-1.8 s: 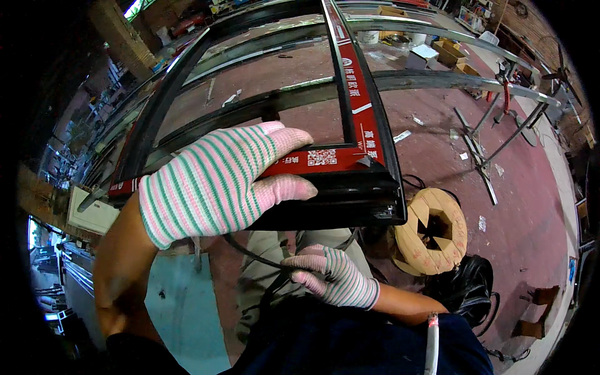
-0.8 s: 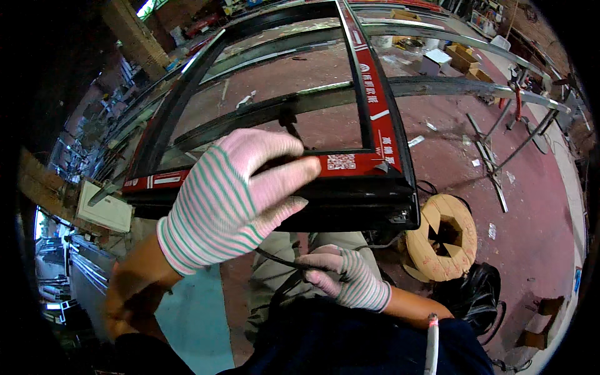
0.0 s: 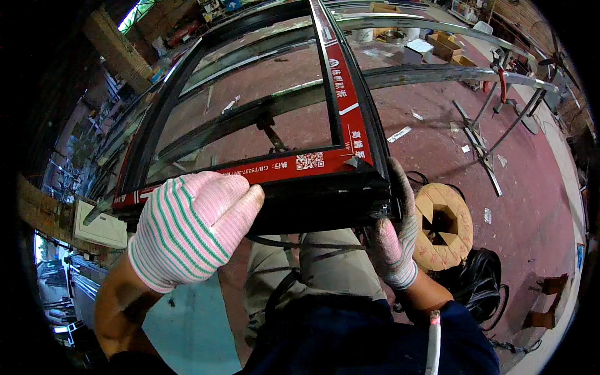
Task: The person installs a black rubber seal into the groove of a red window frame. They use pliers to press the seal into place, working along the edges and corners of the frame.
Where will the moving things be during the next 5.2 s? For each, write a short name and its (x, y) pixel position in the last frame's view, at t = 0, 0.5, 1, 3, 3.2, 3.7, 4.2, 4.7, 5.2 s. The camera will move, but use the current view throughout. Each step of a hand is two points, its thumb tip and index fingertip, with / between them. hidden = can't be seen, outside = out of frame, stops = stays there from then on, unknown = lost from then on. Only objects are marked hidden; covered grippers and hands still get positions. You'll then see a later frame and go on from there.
red and black window frame: (272, 178) (268, 178) (270, 176) (291, 169) stops
black rubber seal strip: (300, 246) (296, 250) (295, 248) (318, 275) (312, 274) (296, 277) (280, 250) (324, 261) (323, 261)
black-handled scissors: (273, 137) (273, 137) (273, 137) (273, 137) (273, 137) (221, 156) (305, 226) (365, 270) (382, 277)
left hand: (246, 211)/(253, 194) (249, 220)/(260, 199) (253, 219)/(265, 198) (275, 256)/(285, 259) (275, 255)/(281, 261) (273, 262)/(280, 256) (279, 257)/(284, 250) (328, 264)/(331, 261) (330, 266)/(332, 268)
right hand: (383, 219)/(391, 164) (373, 222)/(382, 166) (371, 224)/(383, 166) (333, 184)/(318, 186) (304, 155)/(305, 153) (292, 177)/(297, 170) (324, 231)/(329, 223) (376, 287)/(371, 273) (387, 298)/(386, 280)

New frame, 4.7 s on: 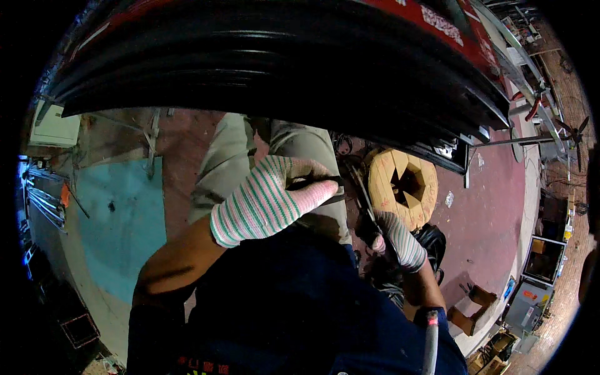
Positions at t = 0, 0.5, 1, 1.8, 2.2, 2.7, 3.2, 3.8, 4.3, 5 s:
black rubber seal strip: (323, 183) (320, 182) (323, 185) (330, 193) (323, 201) (324, 202) (321, 201) (324, 199) (330, 196) (335, 195)
black-handled scissors: (368, 211) (369, 223) (366, 227) (371, 229) (387, 229) (397, 226) (408, 223) (409, 224) (415, 222) (416, 223)
left hand: (331, 188)/(329, 185) (331, 191)/(326, 194) (332, 194)/(329, 196) (334, 204)/(333, 203) (317, 212)/(322, 208) (319, 213)/(323, 209) (320, 212)/(322, 209) (330, 210)/(326, 208) (335, 205)/(328, 204) (339, 206)/(332, 205)
right hand: (365, 233)/(359, 214) (375, 251)/(374, 229) (373, 251)/(373, 241) (354, 274)/(371, 242) (347, 273)/(374, 243) (351, 276)/(373, 240) (349, 275)/(374, 245) (346, 276)/(367, 248) (342, 273)/(362, 248) (347, 270)/(350, 259)

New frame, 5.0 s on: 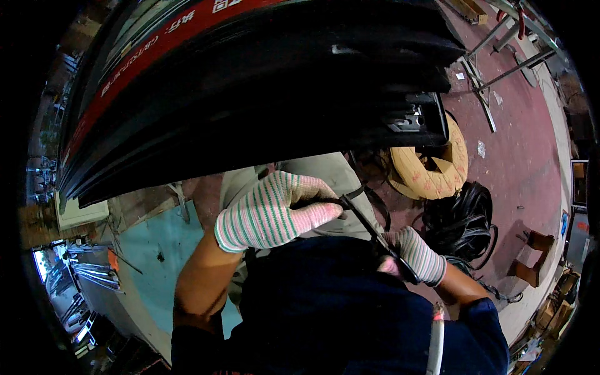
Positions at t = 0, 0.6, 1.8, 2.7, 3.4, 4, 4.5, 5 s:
red and black window frame: (262, 75) (262, 75) (262, 75) (262, 75) (262, 75) (205, 78) (207, 80) (213, 81)
black rubber seal strip: (330, 201) (327, 203) (320, 189) (297, 178) (305, 173) (247, 239) (214, 266) (193, 221)
black-handled scissors: (377, 236) (366, 238) hidden (158, 24) stops
left hand: (335, 212)/(332, 211) (335, 213)/(331, 215) (324, 197)/(330, 204) (277, 201)/(291, 179) (247, 250)/(279, 176) (285, 73)/(241, 59) (289, 47)/(228, 32) (308, 42)/outside
right hand: (373, 269)/(379, 254) (385, 269)/(385, 248) (350, 166)/(359, 158) (303, 217)/(290, 203) (289, 262)/(271, 238) (232, 238)/(219, 206) (227, 243)/(211, 208) (224, 237)/(210, 209)

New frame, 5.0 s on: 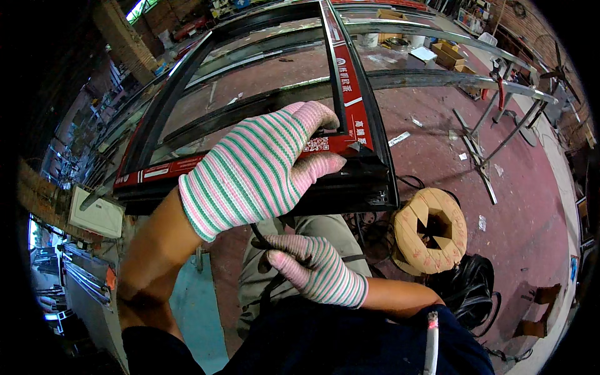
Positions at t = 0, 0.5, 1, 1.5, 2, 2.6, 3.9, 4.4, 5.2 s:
red and black window frame: (262, 159) (270, 163) (266, 163) (274, 165) (276, 163) (279, 163) (274, 158) (257, 160) (320, 139)
black rubber seal strip: (261, 239) (268, 229) (272, 229) (275, 227) (277, 223) (263, 225) (210, 243) (203, 233) (327, 198)
left hand: (333, 164)/(325, 122) (347, 164)/(342, 105) (343, 169)/(351, 111) (354, 166)/(347, 104) (330, 170)/(342, 118) (308, 171)/(313, 125) (276, 167)/(268, 137) (248, 174)/(243, 146) (405, 120)/(345, 101)
right hand: (269, 259)/(261, 243) (276, 249)/(267, 232) (284, 243)/(270, 221) (288, 239)/(275, 221) (287, 238)/(274, 220) (272, 237)/(259, 221) (219, 247)/(213, 232) (204, 225)/(196, 220) (330, 187)/(316, 195)

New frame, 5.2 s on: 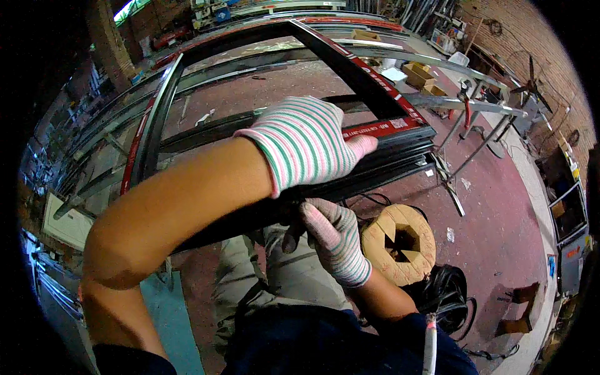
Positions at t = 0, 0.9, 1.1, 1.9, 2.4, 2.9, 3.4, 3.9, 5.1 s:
red and black window frame: (291, 159) (311, 158) (297, 159) (293, 160) (291, 154) (292, 153) (290, 150) (311, 137) (302, 132)
black rubber seal strip: (298, 216) (297, 233) (273, 238) (232, 234) (223, 234) (220, 229) (263, 241) (248, 219) (275, 233)
left hand: (371, 144)/(317, 126) (345, 150)/(311, 129) (351, 148)/(306, 122) (339, 154)/(292, 129) (326, 160)/(288, 139) (302, 161)/(277, 143) (311, 157)/(281, 143) (347, 129)/(310, 115) (318, 134)/(289, 125)
right hand: (301, 206)/(287, 213) (285, 254)/(274, 244) (276, 259)/(266, 251) (240, 221)/(225, 228) (233, 216)/(217, 221) (224, 211)/(209, 218) (263, 260)/(256, 243) (253, 214)/(230, 216) (268, 258)/(258, 247)

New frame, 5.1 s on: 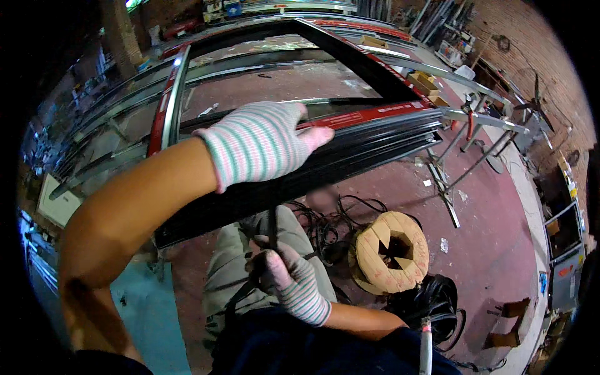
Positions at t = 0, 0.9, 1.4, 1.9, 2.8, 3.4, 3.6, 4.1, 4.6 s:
red and black window frame: (309, 129) (310, 133) (290, 138) (272, 147) (299, 147) (295, 144) stops
black rubber seal strip: (273, 230) (216, 226) (218, 223) (238, 227) (298, 192) stops
lit cigarette: (426, 347) (426, 347) (426, 347) (426, 347) (426, 347) (426, 347) (415, 300) (443, 257) (371, 234)
left hand: (324, 132)/(296, 122) (298, 141)/(274, 132) (282, 147)/(258, 133) (187, 141)/(190, 128) (166, 231)/(192, 208) (259, 265)/(272, 262) (262, 265)/(274, 264) (261, 264)/(274, 264) (276, 260)/(282, 248)
right hand: (265, 253)/(254, 242) (224, 221)/(217, 211) (221, 210)/(207, 214) (235, 242)/(233, 231) (328, 269)/(331, 249) (385, 367)/(353, 364) (385, 362)/(352, 350) (401, 257)/(383, 242) (364, 264)/(358, 238)

